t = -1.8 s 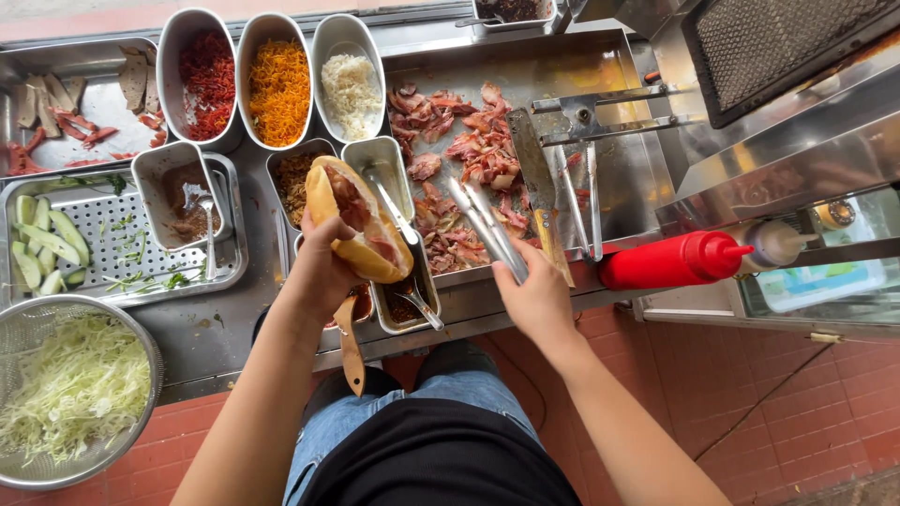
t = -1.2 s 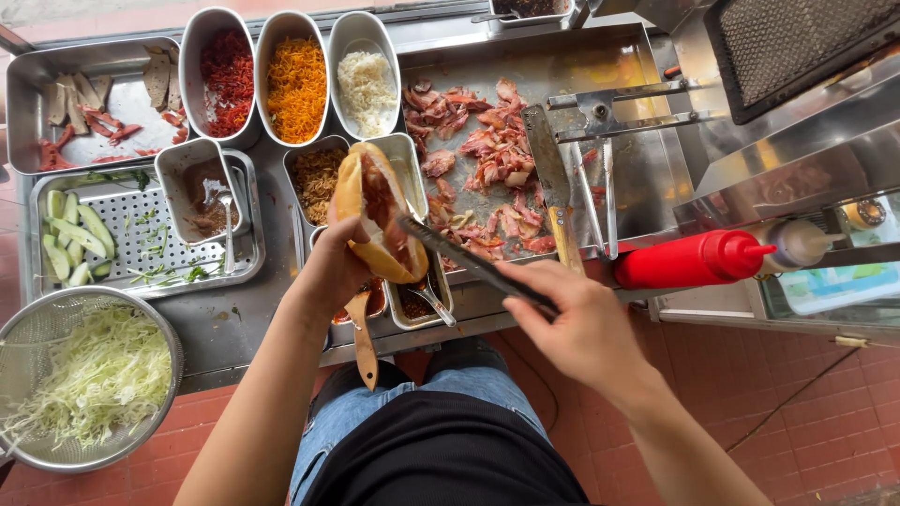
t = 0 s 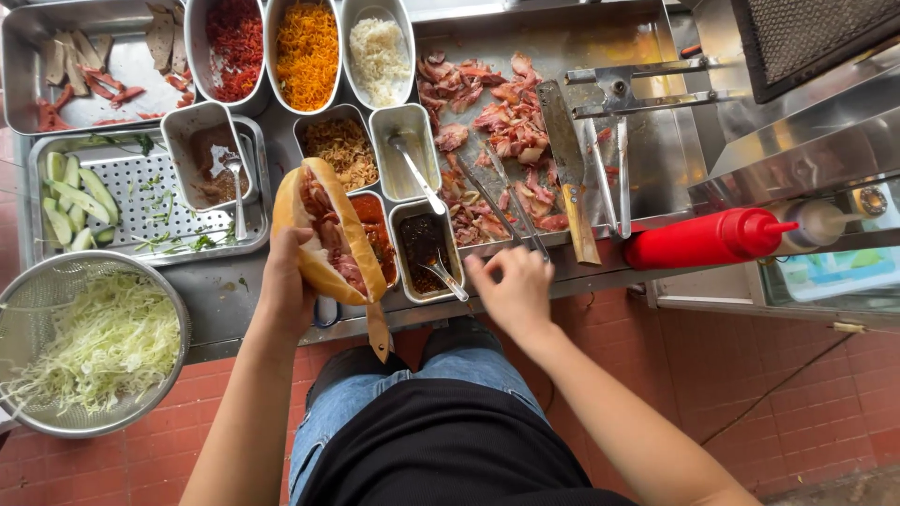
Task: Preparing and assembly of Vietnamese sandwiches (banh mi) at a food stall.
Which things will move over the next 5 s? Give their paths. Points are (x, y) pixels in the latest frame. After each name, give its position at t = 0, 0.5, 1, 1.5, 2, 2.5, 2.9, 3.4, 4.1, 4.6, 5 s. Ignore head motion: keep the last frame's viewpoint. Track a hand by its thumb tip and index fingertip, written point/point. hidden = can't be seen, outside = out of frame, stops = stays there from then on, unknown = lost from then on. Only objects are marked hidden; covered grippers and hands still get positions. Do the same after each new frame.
filled banh mi sandwich: (329, 233) (338, 243) (367, 237) (359, 225) (386, 221) (536, 291) (540, 302) (512, 294) (506, 242) (505, 243) (504, 255)
metal sauce spoon: (446, 278) (449, 280) (411, 262) (433, 242) (435, 271) stops
white mayonnaise squeeze bottle: (807, 225) (807, 225) (807, 225) (807, 225) (807, 225) (805, 232) outside (705, 294) (892, 266) (624, 243) (830, 223)
left hand: (305, 225)/(313, 221) (318, 240)/(311, 221) (359, 237)/(319, 202) (341, 229)/(314, 187) (364, 223)/(376, 204) (528, 302)/(510, 264) (539, 319)/(498, 253) (483, 309)/(486, 269) (492, 250)/(476, 200) (495, 257)/(465, 204) (493, 267)/(462, 216)
right hand: (469, 260)/(491, 275) (486, 310)/(485, 322) (451, 302)/(463, 326) (458, 291)/(463, 314) (530, 302)/(525, 323) (788, 232)/(752, 232) outside/(874, 291) (645, 297)/(691, 246) outside (583, 235)/(658, 185) outside

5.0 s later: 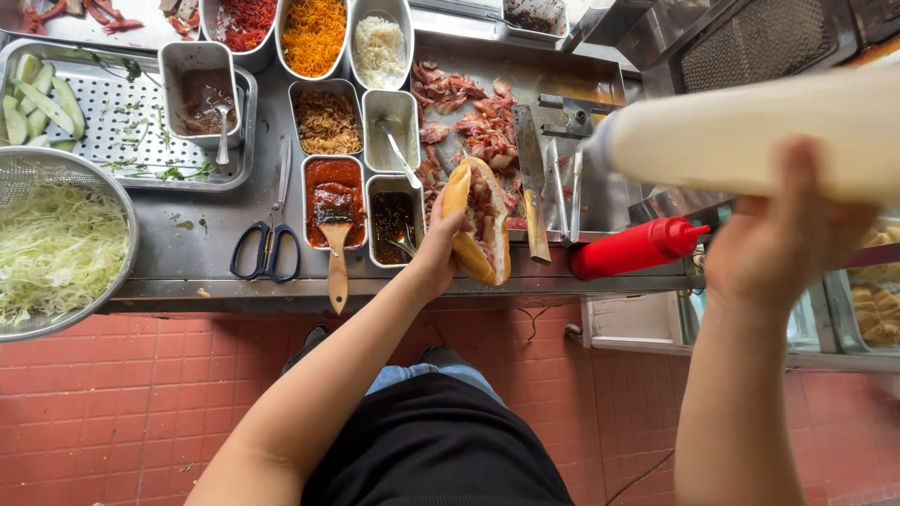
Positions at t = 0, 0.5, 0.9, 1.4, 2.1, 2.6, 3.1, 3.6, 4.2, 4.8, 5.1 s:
filled banh mi sandwich: (478, 221) (488, 224) (491, 221) (487, 205) (493, 221) (488, 225) (476, 212) (478, 198) (454, 231) (377, 235) (313, 279)
white mayonnaise squeeze bottle: (745, 138) (618, 181) (690, 148) (675, 174) (713, 245) stops
red squeeze bottle: (637, 249) (637, 249) (637, 249) (637, 249) (637, 249) (688, 229) (668, 207) (646, 180) (614, 251) (647, 249) (647, 249)
left hand: (468, 224)/(443, 184) (479, 229)/(455, 184) (480, 228)/(466, 181) (466, 222)/(460, 173) (479, 227)/(481, 209) (474, 235)/(470, 208) (463, 222)/(443, 176) (473, 209)/(439, 161) (434, 223)/(440, 217) (352, 243)/(358, 219) (284, 298)/(289, 258)
right hand: (796, 134)/(862, 133) (579, 193)/(650, 155) (668, 158)/(720, 131) (673, 195)/(712, 162) (689, 234)/(670, 231) (648, 239)/(602, 242) (597, 228)/(637, 215) (582, 215)/(632, 177) (641, 242)/(600, 261) (575, 256)/(569, 261) (478, 227)/(489, 217)

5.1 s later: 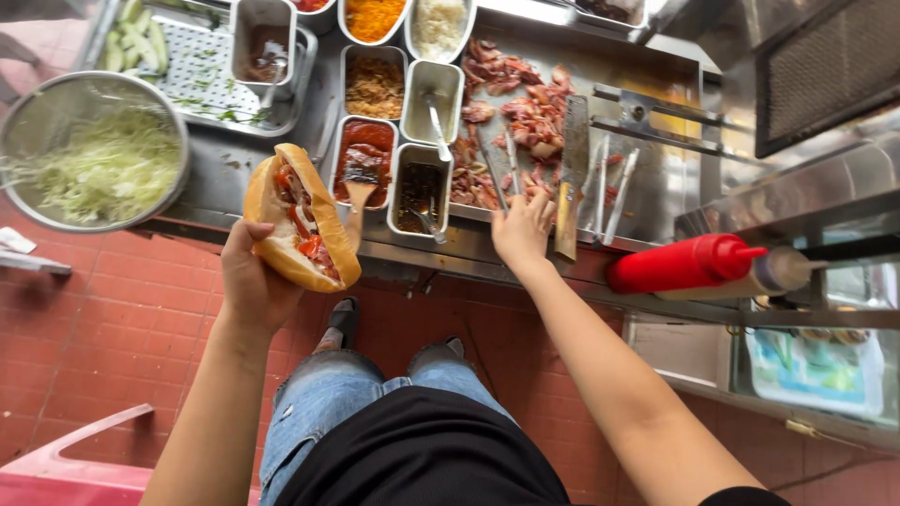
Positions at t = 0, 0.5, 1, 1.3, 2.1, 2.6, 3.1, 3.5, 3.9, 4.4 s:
filled banh mi sandwich: (301, 219) outside outside outside outside outside (3, 124) outside (42, 113) (81, 131)
metal tongs: (501, 169) (160, 224) outside outside outside outside outside outside outside outside
clump of shredded cabbage: hidden hidden hidden hidden (41, 141) outside outside outside (35, 111) (76, 128)
left hand: (265, 228)/(286, 197) outside outside outside outside outside/(6, 148) outside/(9, 121) outside/(7, 87) outside/(57, 92) outside/(86, 107)
right hand: (496, 212)/(509, 204) (260, 276)/(276, 226) (91, 211)/(91, 173) (79, 209)/(83, 172) (87, 219)/(100, 180) (49, 198)/(66, 165) (26, 196)/(36, 157) (26, 215)/(29, 174) (31, 224)/(48, 172) (112, 247)/(140, 213)

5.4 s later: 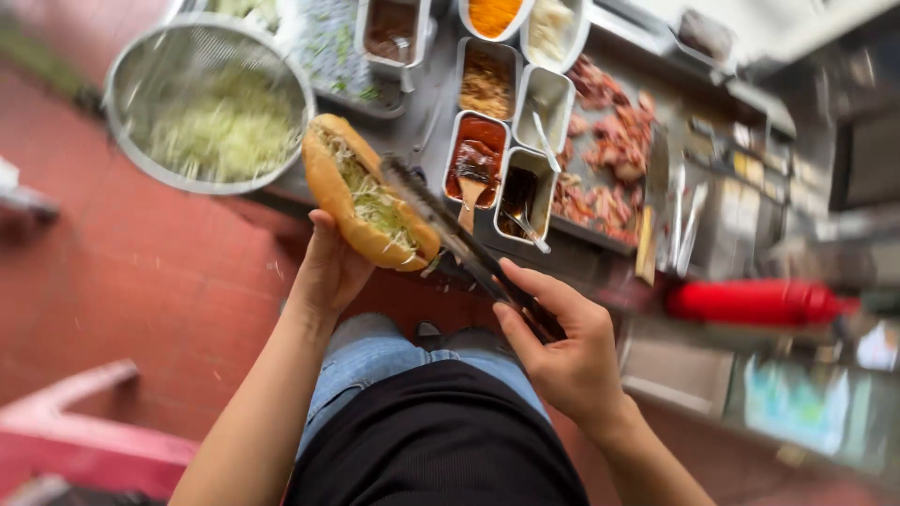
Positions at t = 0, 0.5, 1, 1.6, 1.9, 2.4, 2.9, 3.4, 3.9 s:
filled banh mi sandwich: (368, 194) outside outside outside outside outside outside hidden hidden
metal tongs: (471, 250) (318, 465) outside outside outside outside outside (65, 500) (35, 471)
clump of shredded cabbage: (374, 201) (161, 501) hidden hidden hidden hidden hidden hidden hidden
left hand: (314, 216)/(362, 187) outside/(183, 469) outside outside outside outside outside outside outside
right hand: (499, 316)/(502, 268) (378, 464)/(336, 451) outside outside outside outside/(22, 432) outside (64, 497)/(83, 483) (39, 435)/(68, 413)

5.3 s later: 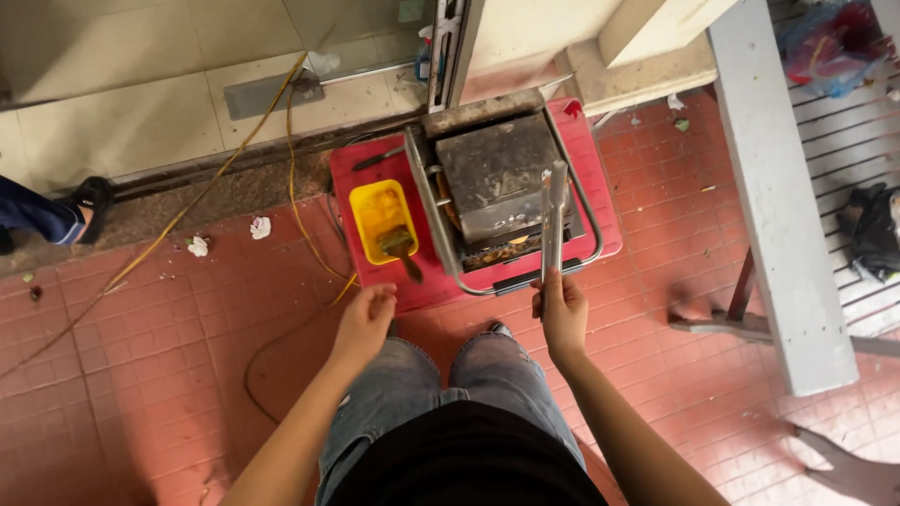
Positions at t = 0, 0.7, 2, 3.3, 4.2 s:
metal tongs: (553, 232) (593, 415) outside hidden hidden
left hand: (395, 304)/(397, 293) (489, 361)/(497, 359) outside outside outside
right hand: (554, 268)/(537, 288) (525, 445)/(535, 435) outside unknown

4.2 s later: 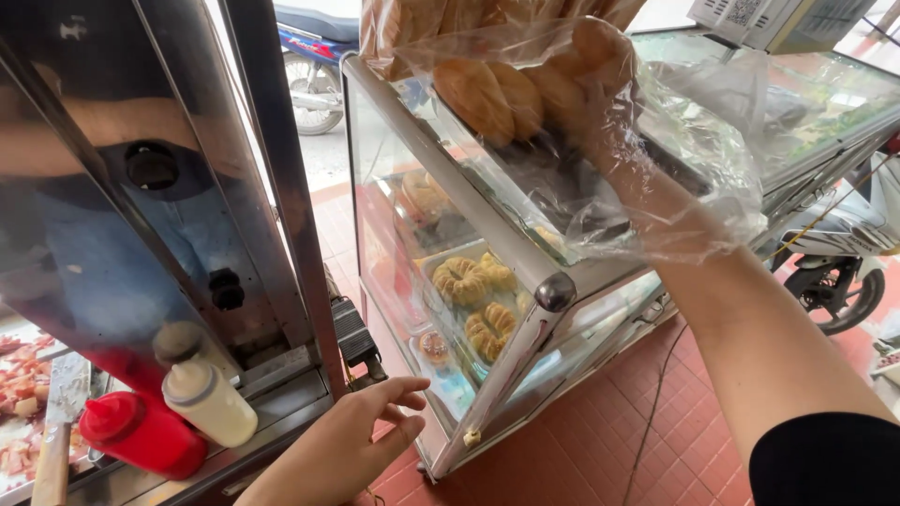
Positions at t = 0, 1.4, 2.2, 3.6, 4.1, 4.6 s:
plain baguette roll: (565, 96) (619, 194) (627, 246) (356, 404) (292, 431) (289, 446)
plain baguette roll: (602, 59) (688, 149) (721, 224) (416, 371) (353, 374) (349, 398)
plain baguette roll: hidden (590, 113) (590, 113) (590, 113) (584, 102) (603, 152)
clear plastic bag: (619, 141) (632, 186) (641, 206) (630, 182) (585, 143) (585, 143)
left hand: (419, 427)/(428, 391) (540, 503)/(559, 474) (619, 274)/(617, 269) (309, 419)/(383, 363) (247, 453)/(290, 397) (240, 463)/(284, 406)
right hand: (568, 113)/(586, 79) (637, 230)/(684, 204) (635, 315)/(672, 296) (671, 293)/(669, 267) (591, 117)/(625, 103) (612, 187)/(611, 151)

